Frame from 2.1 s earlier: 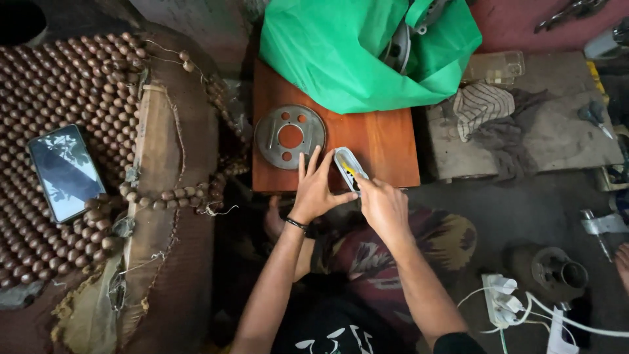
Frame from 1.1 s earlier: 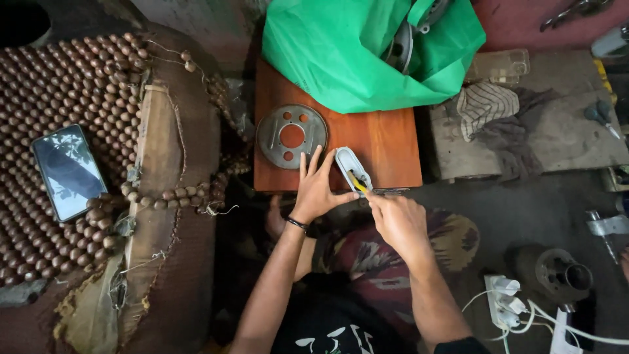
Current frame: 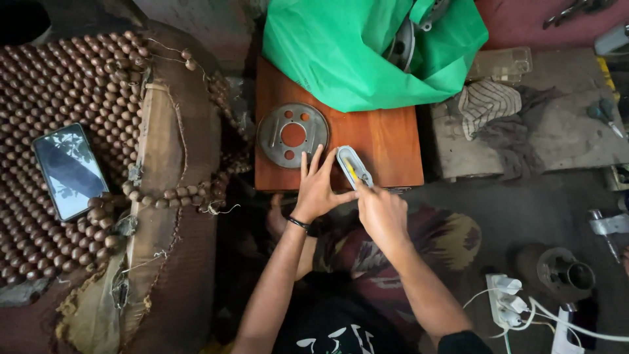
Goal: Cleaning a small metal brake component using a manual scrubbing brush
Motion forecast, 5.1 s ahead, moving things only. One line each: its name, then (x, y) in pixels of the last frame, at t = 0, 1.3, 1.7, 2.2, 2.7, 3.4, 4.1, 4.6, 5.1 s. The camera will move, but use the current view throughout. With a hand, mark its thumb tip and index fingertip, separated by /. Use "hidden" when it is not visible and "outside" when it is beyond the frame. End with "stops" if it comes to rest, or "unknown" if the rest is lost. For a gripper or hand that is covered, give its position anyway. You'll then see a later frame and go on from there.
yellow-handled scrubbing brush: (356, 178) (364, 189) (365, 187) (358, 176) (358, 172) (360, 175) (365, 188) (364, 187) (358, 174)
right hand: (362, 198)/(356, 186) (372, 203)/(365, 198) (372, 201)/(364, 194) (366, 193)/(360, 183) (363, 187)/(358, 181) (368, 191)/(363, 185) (372, 201)/(365, 196) (371, 202)/(364, 194) (364, 192)/(359, 182)

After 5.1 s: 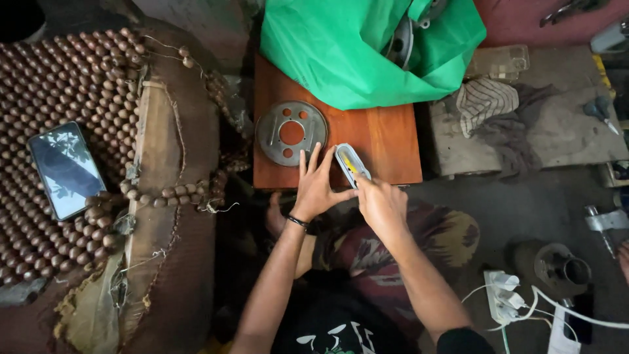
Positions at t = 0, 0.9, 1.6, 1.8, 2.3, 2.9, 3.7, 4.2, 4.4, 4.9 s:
oval silver metal brake component: (352, 166) (352, 165) (353, 167) (352, 168) (356, 172) (331, 158) (338, 162) (335, 163) (342, 161) (356, 158)
yellow-handled scrubbing brush: (356, 172) (354, 172) (361, 173) (369, 170) (369, 173) (387, 172) (345, 183) (338, 186) (362, 180) (371, 167)
left hand: (362, 197)/(334, 147) (362, 196)/(335, 147) (360, 199)/(335, 146) (357, 197)/(335, 146) (339, 170)/(338, 147) (313, 133)/(344, 136) (324, 134)/(355, 147) (318, 133)/(348, 144) (324, 136)/(352, 142) (328, 138)/(350, 138)
right hand: (362, 189)/(357, 180) (363, 190)/(356, 179) (370, 188)/(363, 180) (364, 178)/(369, 164) (350, 188)/(369, 176) (386, 193)/(390, 176) (354, 204)/(345, 188) (345, 206)/(340, 189) (357, 191)/(368, 172) (367, 177)/(361, 181)

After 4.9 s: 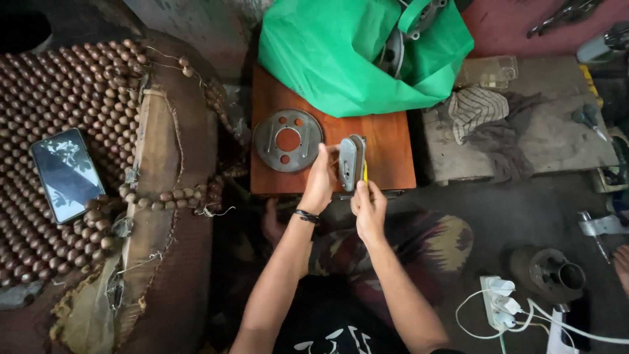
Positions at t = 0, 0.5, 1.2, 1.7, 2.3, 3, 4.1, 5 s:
oval silver metal brake component: (350, 163) (347, 173) (332, 164) (335, 168) (332, 163) (333, 168) (329, 171) (330, 173)
yellow-handled scrubbing brush: (365, 172) (365, 174) (347, 189) (357, 173) (342, 207) (347, 179) (339, 173) (342, 173)
left hand: (322, 144)/(344, 144) (332, 151)/(365, 155) (325, 144)/(344, 156) (331, 147)/(344, 160) (325, 144)/(343, 158) (329, 148)/(345, 157) (325, 150)/(342, 165) (325, 148)/(344, 166)
right hand: (361, 182)/(355, 186) (363, 186)/(358, 179) (360, 203)/(350, 193) (375, 195)/(355, 184) (362, 212)/(348, 205) (365, 193)/(350, 185) (355, 194)/(337, 183) (357, 193)/(339, 183)

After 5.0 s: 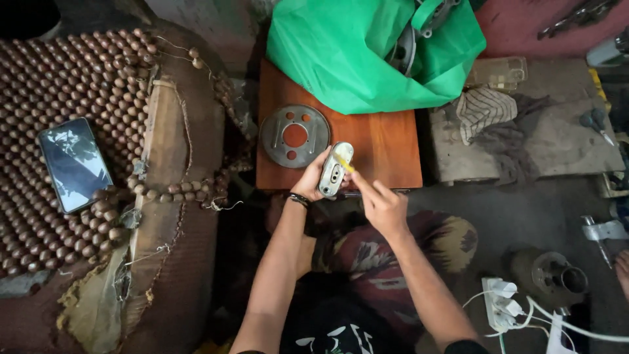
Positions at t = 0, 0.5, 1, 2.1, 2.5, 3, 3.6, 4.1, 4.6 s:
oval silver metal brake component: (336, 169) (335, 168) (335, 168) (335, 168) (337, 171) (337, 171) (335, 160) (346, 164) (351, 166)
yellow-handled scrubbing brush: (350, 169) (342, 178) (332, 182) (341, 180) (340, 178) (346, 184) (380, 180) (369, 168) (380, 161)
left hand: (332, 144)/(350, 163) (334, 144)/(351, 161) (337, 145)/(352, 159) (336, 146)/(354, 161) (339, 147)/(355, 166) (337, 147)/(355, 162) (320, 139)/(342, 143) (335, 162)/(334, 142) (337, 182)/(329, 159)
right hand: (364, 190)/(347, 179) (358, 193)/(341, 184) (356, 196)/(339, 187) (359, 193)/(345, 189) (361, 193)/(344, 188) (364, 193)/(351, 189) (371, 190)/(379, 175) (354, 179)/(366, 167) (376, 172)/(382, 153)

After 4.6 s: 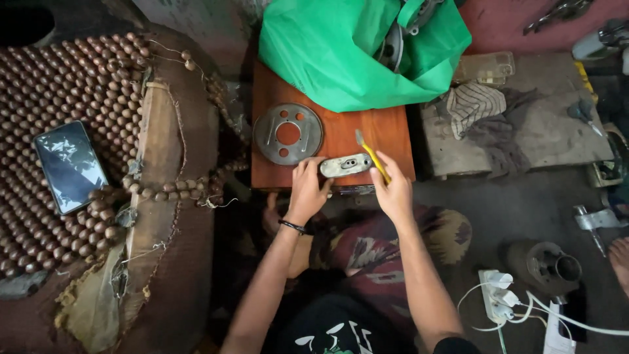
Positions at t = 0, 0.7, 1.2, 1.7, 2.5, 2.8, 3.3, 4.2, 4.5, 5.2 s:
yellow-handled scrubbing brush: (374, 159) (357, 182) (353, 173) (354, 182) (355, 178) (353, 172) (354, 181) (356, 180) (355, 180) (360, 178)
left hand: (333, 181)/(325, 159) (345, 179)/(325, 146) (344, 178)/(324, 145) (344, 179)/(322, 145) (344, 178)/(318, 144) (344, 179)/(320, 146) (345, 179)/(334, 160) stops
right hand: (371, 170)/(376, 152) (365, 206)/(357, 185) (361, 202)/(355, 179) (363, 207)/(356, 187) (365, 201)/(355, 181) (362, 198)/(356, 178) (364, 202)/(357, 185) (367, 204)/(358, 184) (365, 203)/(357, 186) (367, 198)/(361, 183)

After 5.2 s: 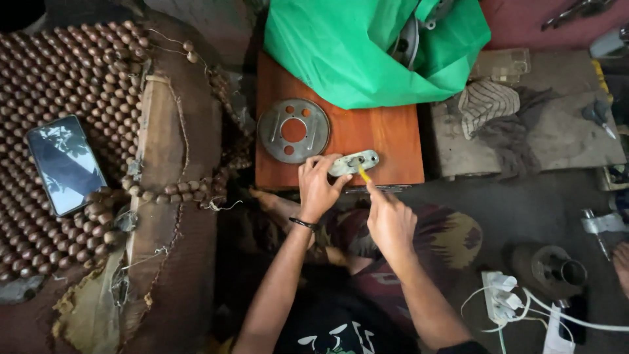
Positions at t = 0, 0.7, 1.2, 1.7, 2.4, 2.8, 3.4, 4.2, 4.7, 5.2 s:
yellow-handled scrubbing brush: (367, 179) (371, 171) (360, 181) (362, 177) (362, 181) (358, 185) (360, 179) (377, 168) (375, 172) (373, 177)
right hand: (374, 201)/(367, 185) (376, 200)/(370, 180) (371, 206)/(363, 187) (372, 203)/(363, 183) (371, 206)/(363, 187) (367, 209)/(361, 190) (370, 204)/(362, 185) (384, 193)/(377, 177) (382, 197)/(375, 182) (383, 203)/(375, 182)

